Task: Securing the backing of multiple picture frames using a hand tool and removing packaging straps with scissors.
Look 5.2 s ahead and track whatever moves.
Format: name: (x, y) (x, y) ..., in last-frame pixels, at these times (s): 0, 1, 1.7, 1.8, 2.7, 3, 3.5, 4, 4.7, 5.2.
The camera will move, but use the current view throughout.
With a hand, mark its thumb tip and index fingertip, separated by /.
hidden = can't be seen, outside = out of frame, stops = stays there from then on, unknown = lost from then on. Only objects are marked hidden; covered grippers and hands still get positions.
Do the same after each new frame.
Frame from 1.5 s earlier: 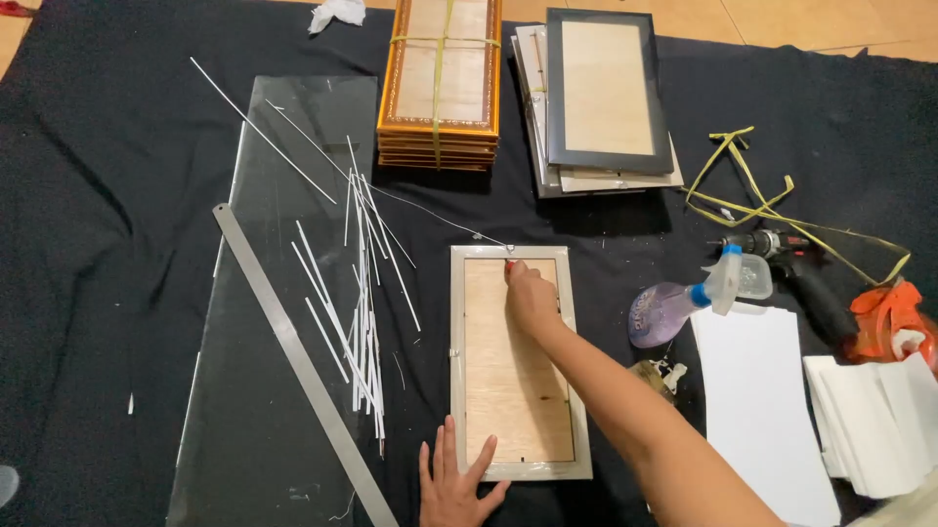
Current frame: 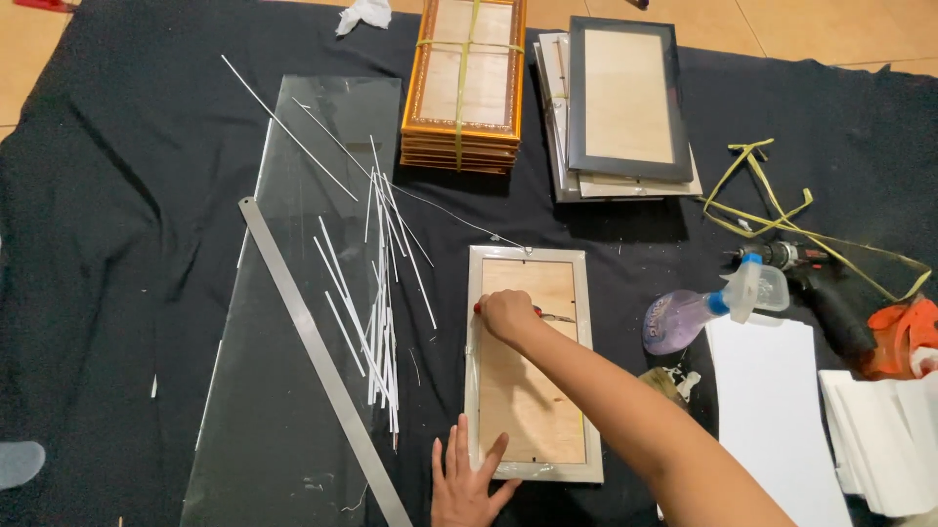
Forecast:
red utility knife: (516, 310) (517, 306) (519, 294) (528, 295) (499, 312) (499, 312) (501, 331) (521, 376) (512, 371) (519, 378)
right hand: (501, 313)/(493, 310) (500, 307)/(499, 312) (495, 304)/(486, 305) (490, 308)/(490, 308) (500, 319)/(510, 321) (495, 315)/(511, 323) (497, 332)/(508, 341) (479, 399)/(507, 391) stops

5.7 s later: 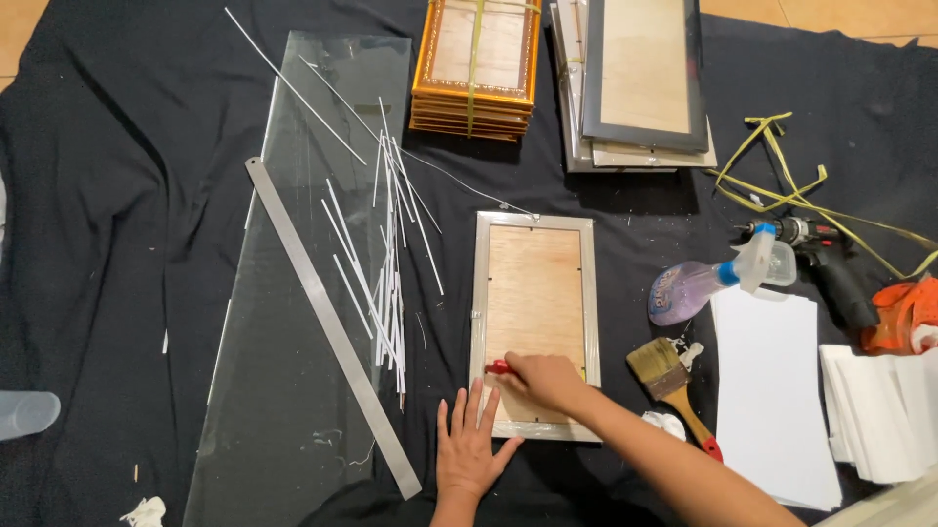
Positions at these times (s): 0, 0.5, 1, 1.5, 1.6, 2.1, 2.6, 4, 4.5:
silver picture frame with wooden backing: (535, 322) (535, 322) (535, 322) (535, 322) (535, 322) (535, 322) (535, 322) (552, 358) (567, 383)
red utility knife: (507, 369) (527, 380) (513, 375) (507, 373) (505, 372) (498, 374) (606, 385) (630, 393) (630, 393)
left hand: (521, 437)/(495, 388) (521, 438)/(495, 389) (520, 437)/(497, 388) (520, 437)/(497, 387) (519, 437)/(496, 387) (521, 437)/(497, 390) (524, 436)/(477, 386) (479, 414)/(466, 413) (446, 448)/(495, 459)
right hand: (500, 375)/(515, 373) (500, 378)/(514, 376) (502, 380)/(519, 382) (503, 382)/(518, 382) (502, 382)/(516, 381) (502, 390)/(512, 386) (584, 396)/(604, 399) (618, 403)/(597, 411) (642, 438)/(627, 451)

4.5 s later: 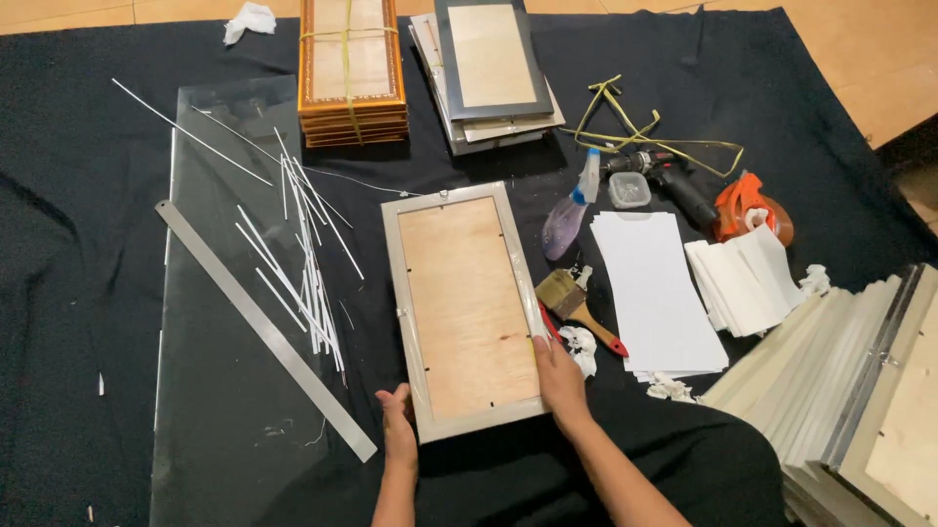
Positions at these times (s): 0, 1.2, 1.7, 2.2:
silver picture frame with wooden backing: (465, 307) outside stops
left hand: (378, 393)/(429, 398) (418, 391)/(423, 410) (426, 399)/(423, 412) (422, 400)/(421, 409)
right hand: (539, 338)/(537, 359) outside outside outside

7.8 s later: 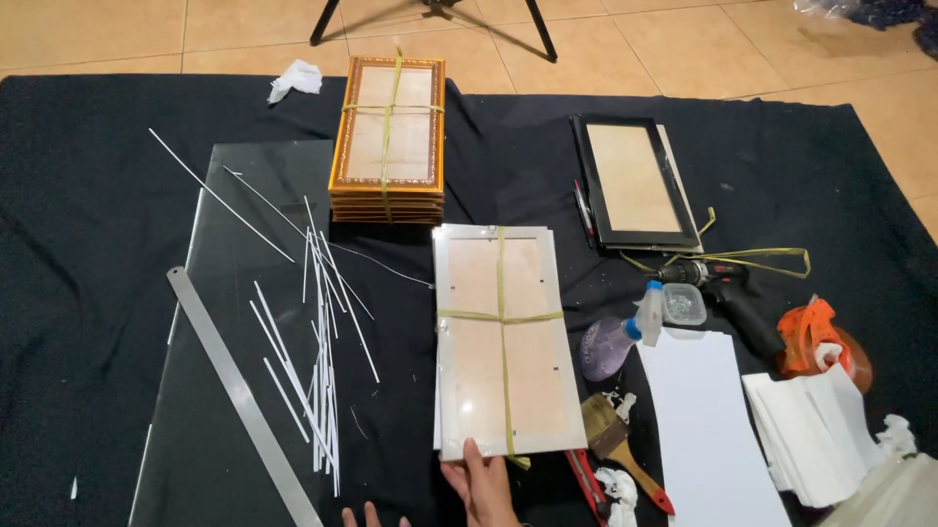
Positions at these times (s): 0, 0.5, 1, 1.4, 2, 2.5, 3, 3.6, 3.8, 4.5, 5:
red utility knife: (586, 483) (586, 483) outside (674, 511) outside (535, 489) (529, 525) outside outside outside outside
stack of white picture frames: (506, 340) (471, 393) stops
yellow packaging strap: (501, 318) (466, 380) stops
right hand: (471, 435)/(483, 425) outside outside/(584, 497) (656, 492)/(653, 490) (568, 485)/(545, 477) (566, 480)/(569, 482) (540, 518)/(550, 471) outside outside outside outside

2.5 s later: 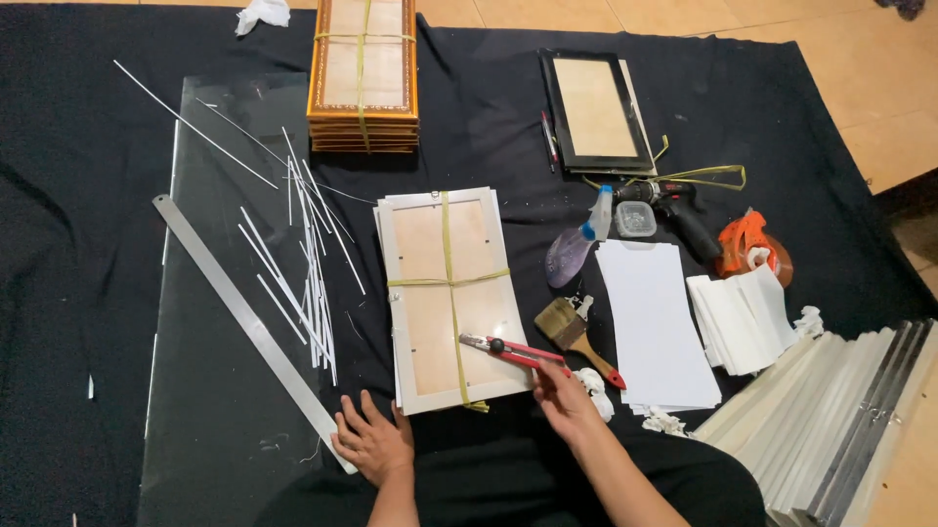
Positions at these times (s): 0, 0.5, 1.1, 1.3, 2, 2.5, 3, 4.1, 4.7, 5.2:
red utility knife: (513, 350) (508, 367) (517, 443) (507, 446) (491, 455) (486, 450) (469, 440) (527, 281) (551, 286) (532, 277)
left hand: (393, 402)/(364, 393) (467, 389)/(452, 388) (473, 367)/(460, 367) (462, 367)/(462, 376) (470, 359)/(468, 367) (469, 358)/(468, 367) (471, 344)/(475, 352) (496, 261)/(491, 269) stops
right hand: (540, 360)/(542, 361) (518, 385)/(526, 350) (517, 436)/(513, 439) (508, 437)/(504, 444) (489, 435)/(479, 439) (485, 438)/(478, 444) (470, 446)/(462, 448) (528, 301)/(524, 277) (543, 305)/(538, 291) (529, 288)/(534, 318)

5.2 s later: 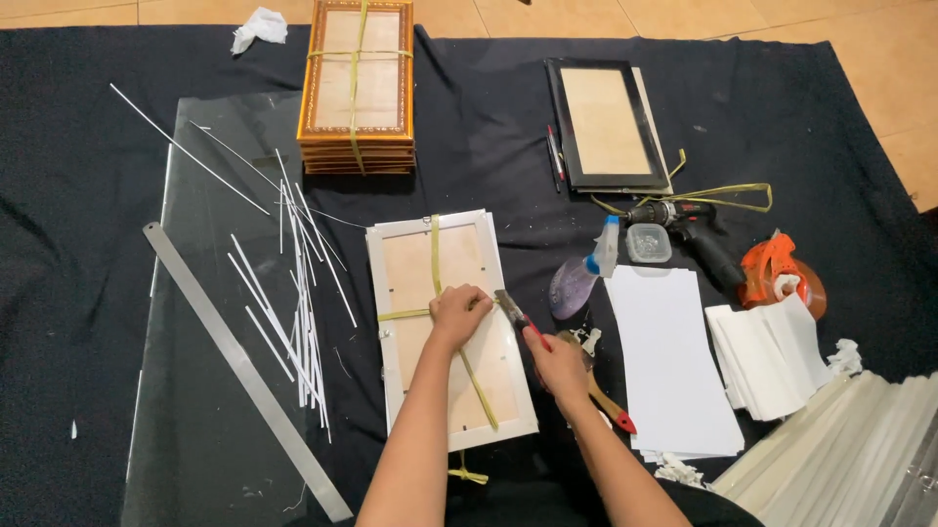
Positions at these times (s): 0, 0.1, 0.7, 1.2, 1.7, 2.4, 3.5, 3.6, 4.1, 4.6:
red utility knife: (525, 324) (523, 323) (516, 319) (522, 309) (566, 363) (552, 365) (564, 358) stops
stack of white picture frames: (447, 329) (447, 329) (447, 329) (447, 329) (447, 329) (447, 329) (480, 241) (481, 226) (482, 207) (481, 160)
yellow packaging strap: (438, 309) (437, 309) (437, 309) (438, 305) (366, 226) (366, 308) (386, 179) stops
left hand: (493, 299)/(490, 304) (492, 299)/(491, 304) (488, 297)/(490, 306) (460, 277)/(466, 286) (356, 235)/(370, 223) (367, 336)/(361, 310) (432, 314)/(418, 302) (442, 294)/(416, 288) (471, 276)/(470, 284) (480, 223)/(480, 238)
right hand: (524, 329)/(531, 362) (525, 329)/(531, 355) (519, 330)/(527, 359) (515, 320)/(524, 350) (568, 386)/(572, 402) (564, 400)/(564, 384) (543, 314)/(546, 313) (541, 294)/(546, 300) (539, 397)/(549, 372) (539, 396)/(543, 374)

